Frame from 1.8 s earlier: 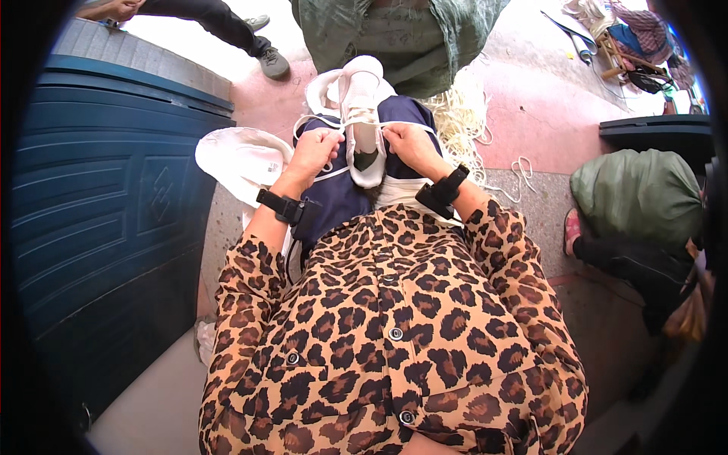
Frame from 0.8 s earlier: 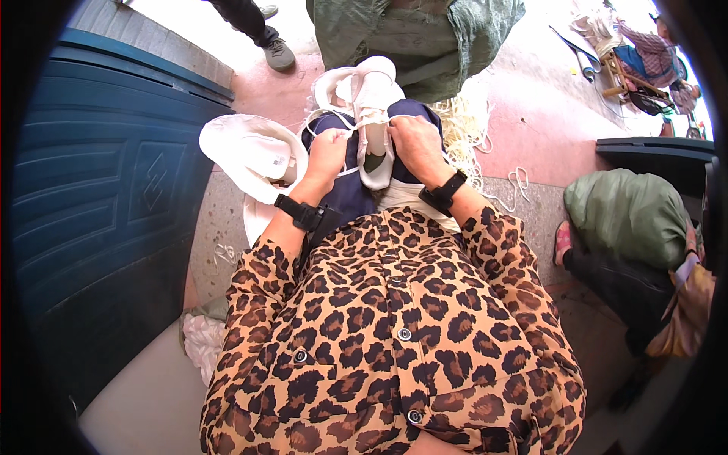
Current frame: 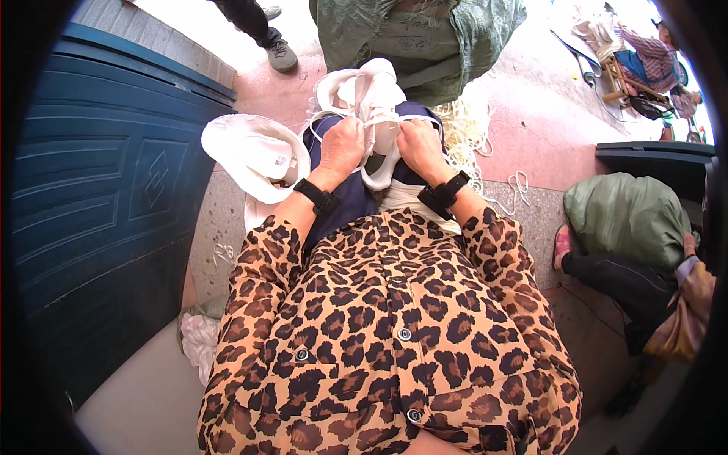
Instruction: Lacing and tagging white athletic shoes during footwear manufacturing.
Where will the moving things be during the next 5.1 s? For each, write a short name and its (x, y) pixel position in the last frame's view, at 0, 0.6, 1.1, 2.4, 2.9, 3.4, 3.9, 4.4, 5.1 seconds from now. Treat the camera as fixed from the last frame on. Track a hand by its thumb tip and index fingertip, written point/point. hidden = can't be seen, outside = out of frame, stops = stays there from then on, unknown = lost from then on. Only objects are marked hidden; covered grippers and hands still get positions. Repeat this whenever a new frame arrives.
white flat shoelace: (379, 119) (381, 114) (378, 114) (488, 131) (392, 113) (376, 116) (377, 120) (412, 120) (383, 112)
left hand: (361, 124)/(356, 128) (373, 116)/(363, 123) (366, 119)/(363, 115) (401, 107)/(403, 107) (370, 103)/(369, 96) (357, 118)/(352, 119) (338, 119)/(338, 115) (361, 112)/(361, 108) outside/(199, 10)
right hand: (402, 135)/(404, 135) (397, 128)/(399, 130) (393, 128)/(394, 127) (669, 175)/(664, 163) (390, 127)/(387, 135) (371, 127)/(374, 125) (407, 135)/(410, 139) (661, 158)/(658, 158) (381, 157)/(391, 164)

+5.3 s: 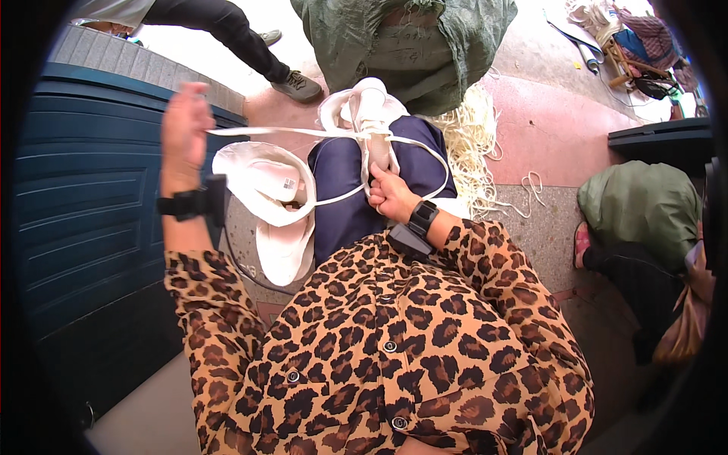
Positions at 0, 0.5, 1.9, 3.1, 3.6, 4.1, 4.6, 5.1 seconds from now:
white laced shoe upper: (374, 136) (378, 143) (378, 142) (372, 155) (374, 155) (375, 147) stops
white flat shoelace: (358, 134) (379, 139) (393, 142) (393, 167) (397, 167) (393, 153) (375, 145) (366, 147)
left hand: (197, 86)/(210, 85) (370, 149)/(369, 148) (388, 153)/(383, 143) (384, 140)/(383, 138) (386, 137)/(381, 131) (378, 157)/(378, 146) (370, 167)/(376, 156) (372, 171)/(377, 159)
right hand: (373, 164)/(377, 174) (400, 164)/(398, 178) (409, 130)/(411, 144) (390, 175)/(397, 179) (395, 180)/(406, 180) (411, 144)/(409, 148) (386, 151)/(385, 150) (376, 149)/(376, 153)

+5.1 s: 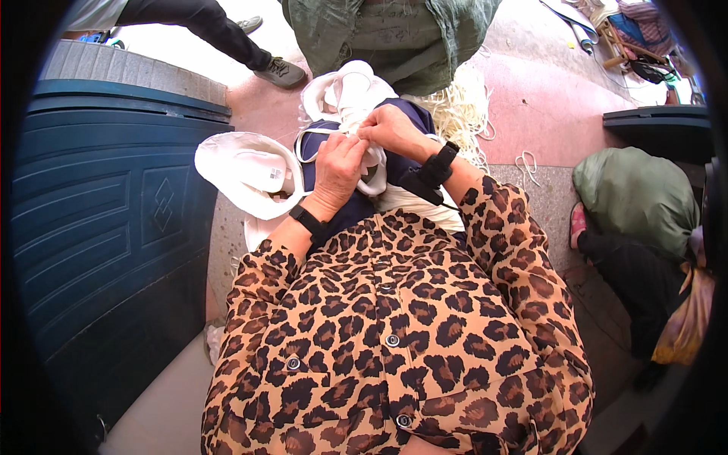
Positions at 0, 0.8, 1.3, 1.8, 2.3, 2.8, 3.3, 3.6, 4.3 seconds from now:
left hand: (362, 156)/(367, 142) (370, 163)/(370, 155) (379, 163)/(386, 146) (352, 128)/(349, 120) (360, 128)/(356, 131) (351, 126)/(347, 128) (260, 115)/(263, 119) (126, 167)/(129, 180) (334, 145)/(336, 148)
right hand: (366, 132)/(366, 136) (376, 126)/(370, 120) (380, 123)/(379, 120) (375, 126)/(372, 122) (375, 126)/(373, 119) (381, 130)/(376, 124) (414, 144)/(402, 134) (516, 177)/(510, 166) (395, 148)/(391, 137)

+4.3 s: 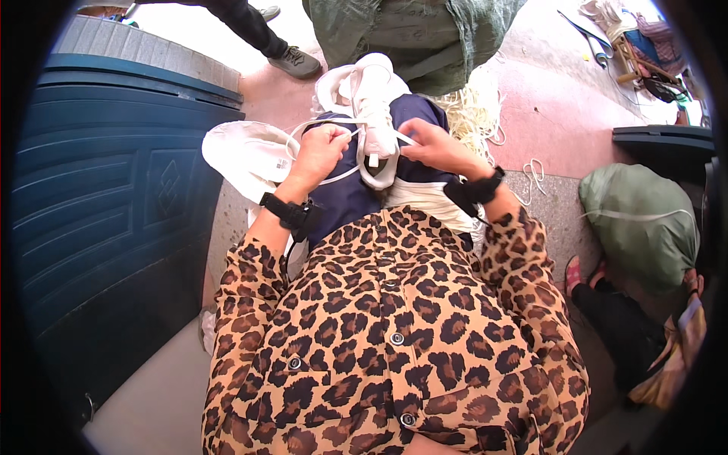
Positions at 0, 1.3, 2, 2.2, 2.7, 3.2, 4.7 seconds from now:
white flat shoelace: (371, 123) (371, 121) (376, 120) (380, 118) (400, 116) (415, 126) (366, 122)
left hand: (346, 137)/(347, 140) (358, 140)/(350, 136) (381, 157)/(381, 139) (382, 148)/(380, 141) (391, 122)/(385, 125) (419, 115)/(416, 107) (357, 121)/(352, 124)
right hand: (406, 144)/(403, 133) (402, 129)/(402, 132) (401, 135)/(408, 133) (403, 131)/(406, 128) (402, 135)/(398, 131) (425, 142)/(424, 138) (375, 133)/(377, 133)

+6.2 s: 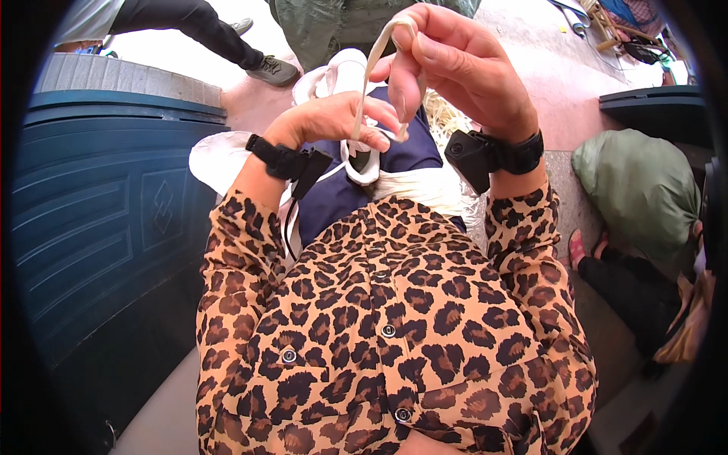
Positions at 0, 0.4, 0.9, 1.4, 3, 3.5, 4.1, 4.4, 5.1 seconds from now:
white laced shoe upper: (357, 143) (352, 118) stops
white flat shoelace: (373, 68) (319, 89) (352, 121) (350, 121) (353, 120) (351, 118) (353, 117) (356, 112) (351, 115)
left hand: (387, 149)/(396, 134) (360, 144)/(380, 122) (238, 84)/(249, 85) (327, 142)/(329, 151) (343, 134)/(337, 135) (343, 136)/(340, 130) (340, 136)/(338, 133) (357, 140)/(355, 135) (233, 127)/(207, 117)
right hand: (438, 25)/(407, 28) (343, 53)/(322, 60) (420, 109)/(416, 98) (383, 133)/(385, 134) (377, 134)/(384, 135) (382, 134)/(377, 131) (380, 134)/(378, 132) (380, 137)/(377, 135) (413, 94)/(415, 79)

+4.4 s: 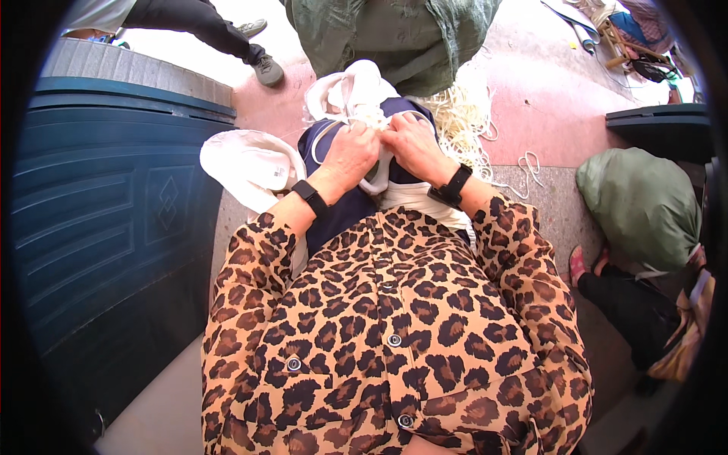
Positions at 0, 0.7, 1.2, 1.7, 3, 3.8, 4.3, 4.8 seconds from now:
white unlaced shoe upper: (251, 167) (251, 167) (255, 155) (259, 174) (274, 154) (347, 110) (355, 123) (385, 109)
white unlaced shoe upper: (267, 234) (267, 234) (267, 234) (267, 234) (288, 233) (243, 131) (248, 138) (244, 175)
left hand: (370, 147)/(368, 142) (246, 125)/(221, 113) (230, 159)/(226, 153) (246, 184)/(238, 175) (293, 271)/(282, 258) (296, 149)/(297, 140) (305, 155)/(297, 166) (346, 145)/(336, 135)
right hand: (392, 145)/(390, 143) (428, 105)/(431, 91) (341, 169)/(343, 167) (379, 130)/(382, 125) (278, 196)/(284, 190) (343, 135)/(335, 137) (373, 142)/(361, 140) (424, 97)/(405, 92)

